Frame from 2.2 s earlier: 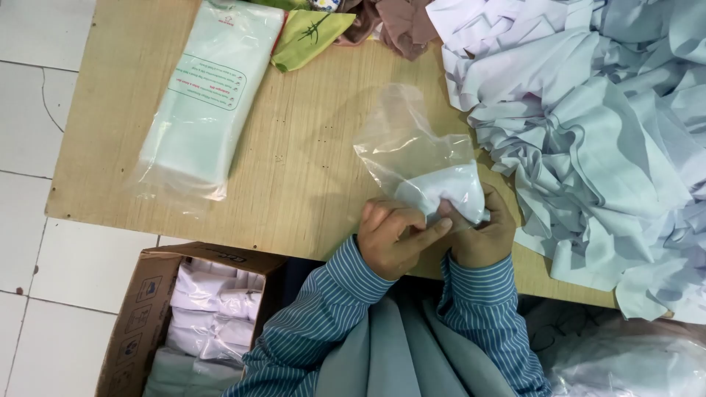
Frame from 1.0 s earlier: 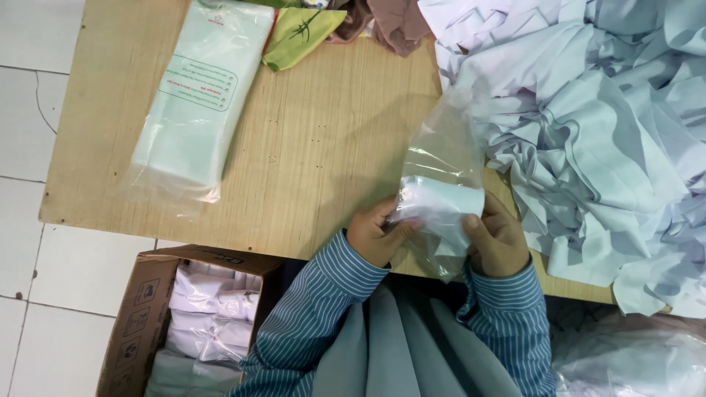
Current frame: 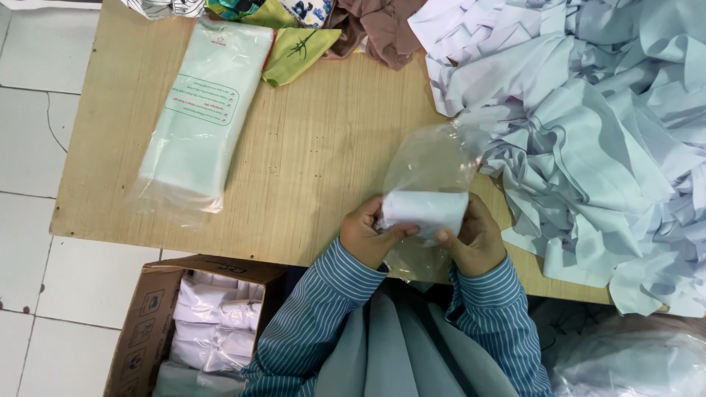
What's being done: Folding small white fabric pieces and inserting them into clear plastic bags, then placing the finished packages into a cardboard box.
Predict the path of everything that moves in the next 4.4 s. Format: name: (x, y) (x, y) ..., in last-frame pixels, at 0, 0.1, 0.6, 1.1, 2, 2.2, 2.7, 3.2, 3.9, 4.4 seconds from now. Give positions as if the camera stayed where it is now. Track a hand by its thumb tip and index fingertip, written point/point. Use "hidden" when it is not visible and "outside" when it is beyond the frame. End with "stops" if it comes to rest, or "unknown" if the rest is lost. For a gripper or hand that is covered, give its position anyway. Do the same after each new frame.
clear plastic bag: (428, 198) (426, 215) (429, 221) (423, 222) (427, 220) (407, 206) (323, 186) (273, 173) stops
folded white fabric bundle: (426, 211) (426, 213) (433, 203) (431, 184) (446, 178) (414, 158) (320, 132) (283, 126) stops
left hand: (414, 226)/(400, 198) (414, 229)/(401, 197) (417, 222)/(407, 205) (409, 207)/(410, 201) (410, 215)/(399, 181) (390, 213)/(373, 178) (312, 234)/(291, 195) (222, 211)/(212, 197) (367, 235)/(378, 228) (492, 236)/(495, 227)
right hand: (432, 231)/(445, 195) (431, 235)/(446, 199) (441, 231)/(445, 217) (446, 220)/(447, 218) (456, 189)/(468, 180) (429, 168)/(429, 149) (340, 132)/(349, 129) (311, 116)/(334, 146) (421, 187)/(412, 179) (663, 223)/(656, 213)

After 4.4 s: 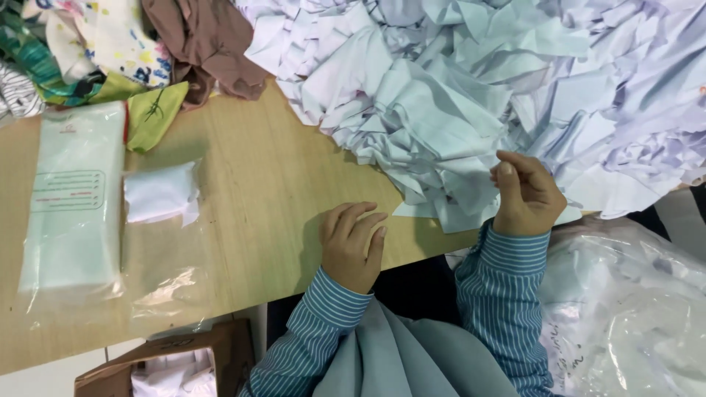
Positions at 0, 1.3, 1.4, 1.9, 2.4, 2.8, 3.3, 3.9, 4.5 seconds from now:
tapered white fabric piece: (447, 121) (486, 133) (492, 123) (571, 70) (499, 170) (393, 223) (298, 218) (264, 249) (301, 237)
left hand: (382, 224)/(384, 215) (453, 143)/(475, 151) (467, 142)/(466, 155) (473, 145)/(456, 135) (417, 119)/(451, 92) (288, 170)/(293, 158) (206, 240)/(201, 222) (172, 276)/(152, 257) (346, 254)/(335, 229)
right hand: (505, 162)/(498, 155) (551, 89)/(532, 121) (566, 73)/(546, 104) (692, 19)/(635, 7) (562, 126)/(541, 154) (461, 184)/(458, 213) (371, 180)/(377, 161) (353, 249)/(350, 216) (359, 237)/(353, 222)

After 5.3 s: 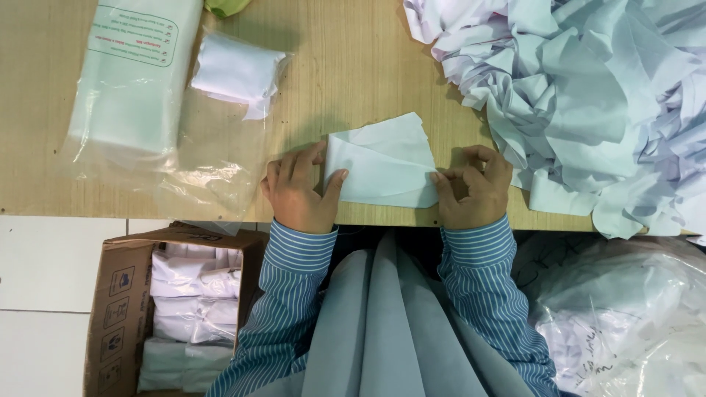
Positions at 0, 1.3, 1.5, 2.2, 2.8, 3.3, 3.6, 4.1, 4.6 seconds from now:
tapered white fabric piece: (381, 163) (380, 130) stops
tapered white fabric piece: hidden (602, 117) (610, 115) (692, 157) (608, 222) (547, 180) (499, 160) (371, 157) (361, 168)
left hand: (342, 170)/(322, 146) (557, 147)/(569, 126) (583, 135)/(606, 107) outside/(690, 121) (530, 208)/(530, 175) (469, 175)/(455, 176) (401, 146)/(389, 157) (277, 147)/(269, 154) (278, 154)/(275, 161)
right hand: (439, 170)/(448, 176) (580, 171)/(583, 166) (604, 171)/(607, 165) (659, 224)/(675, 156) (679, 243)/(643, 232) (625, 195)/(614, 183) (593, 177)/(584, 166) (459, 153)/(464, 147) (432, 174)/(451, 152)

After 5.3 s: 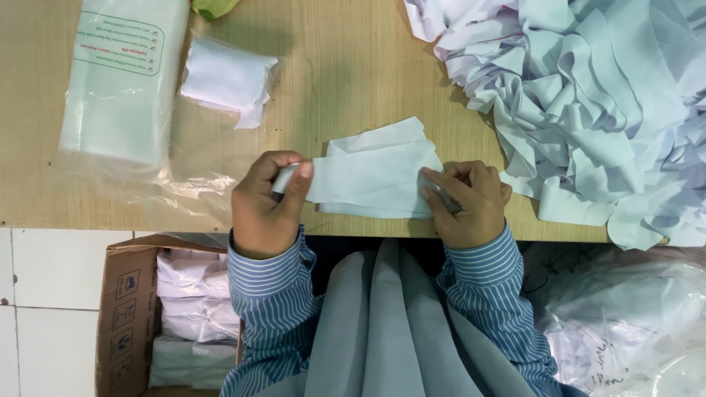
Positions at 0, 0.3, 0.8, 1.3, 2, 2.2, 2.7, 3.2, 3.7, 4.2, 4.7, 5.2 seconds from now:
tapered white fabric piece: (370, 176) (388, 175) (386, 177) (384, 175) (381, 175) (381, 176) (384, 177) (434, 177) stops
white fabric scrap: hidden hidden hidden hidden hidden hidden hidden hidden (618, 75) (625, 96) (605, 78) (639, 35)
left hand: (305, 163)/(306, 164) (380, 181)/(383, 168) (343, 167)/(343, 159) (349, 179)/(328, 180) (336, 176)/(323, 160) (330, 177)/(320, 163) (333, 178)/(319, 147) (407, 167)/(409, 147) (631, 183)/(629, 168) (689, 140)/(695, 130) (638, 94)/(655, 87) outside
right hand: (429, 187)/(425, 170) (424, 188)/(426, 170) (423, 203)/(413, 188) (363, 221)/(365, 218) (434, 187)/(420, 173) (419, 187)/(417, 176) (462, 179)/(438, 176) (529, 196)/(504, 190) (658, 203)/(651, 191) (652, 200)/(646, 186) (651, 189)/(651, 172) (670, 191)/(674, 183)

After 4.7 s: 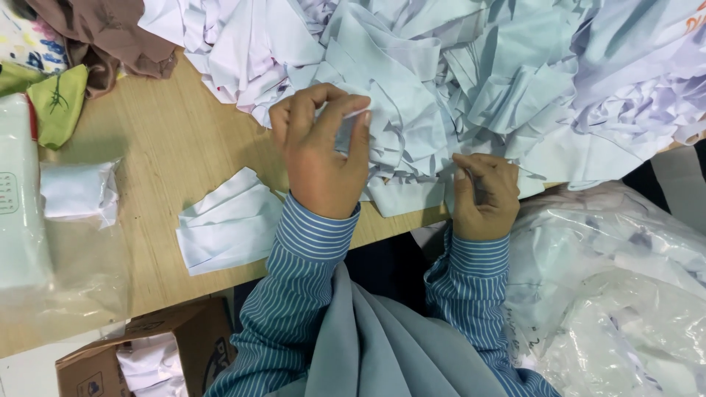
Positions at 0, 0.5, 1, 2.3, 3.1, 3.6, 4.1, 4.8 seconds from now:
white fabric scrap: (370, 94) (374, 54) hidden hidden hidden hidden hidden hidden
white fabric strip: (521, 99) (528, 97) (446, 36) (416, 56) stops
pointed white fabric piece: hidden hidden hidden hidden (461, 179) (337, 147) (276, 184) (255, 214)
left hand: (362, 110)/(365, 102) (537, 124)/(503, 94) (397, 47)/(384, 58) (367, 107)/(343, 48) (452, 172)/(448, 151) (285, 149)/(304, 132) (206, 177)/(259, 141) (242, 216)/(248, 188)
right hand: (464, 167)/(454, 153) (481, 163)/(480, 156) (486, 160)/(482, 152) (460, 157)/(450, 147) (483, 195)/(477, 192) (417, 178)/(419, 163) (382, 196)/(390, 168) (257, 256)/(248, 256)

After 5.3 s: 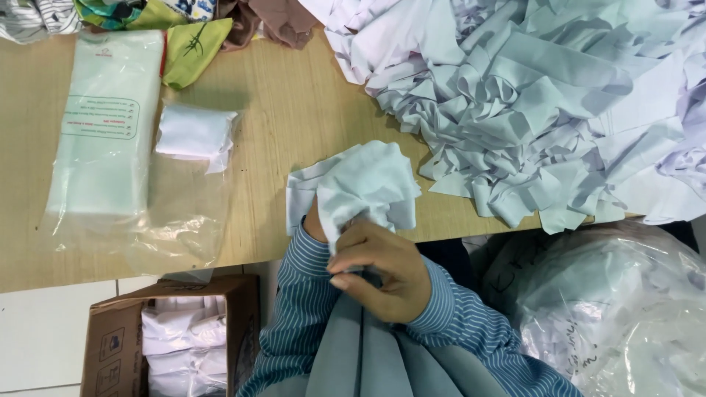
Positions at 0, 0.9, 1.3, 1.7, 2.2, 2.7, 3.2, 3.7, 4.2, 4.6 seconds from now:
pointed white fabric piece: (366, 190) (434, 186) (484, 191) (426, 161) (342, 193) (339, 190) (400, 231) (355, 213) (336, 202) (334, 203)
left hand: (350, 168)/(355, 133) (392, 176)/(401, 162) (434, 187)/(433, 206) (358, 169)/(359, 195) (298, 198)/(262, 149) (326, 214)/(299, 159) (351, 220)/(348, 216) (292, 209)/(287, 212) (272, 205)/(273, 208) (273, 207)/(272, 209)
right hand: (336, 276)/(330, 267) (511, 178)/(523, 169) (573, 194)/(593, 194) (520, 176)/(527, 180) (425, 193)/(421, 184) (381, 215)/(389, 170) (409, 231)/(400, 222) (404, 175)/(406, 172) (384, 180)/(382, 165) (366, 166)/(366, 164)

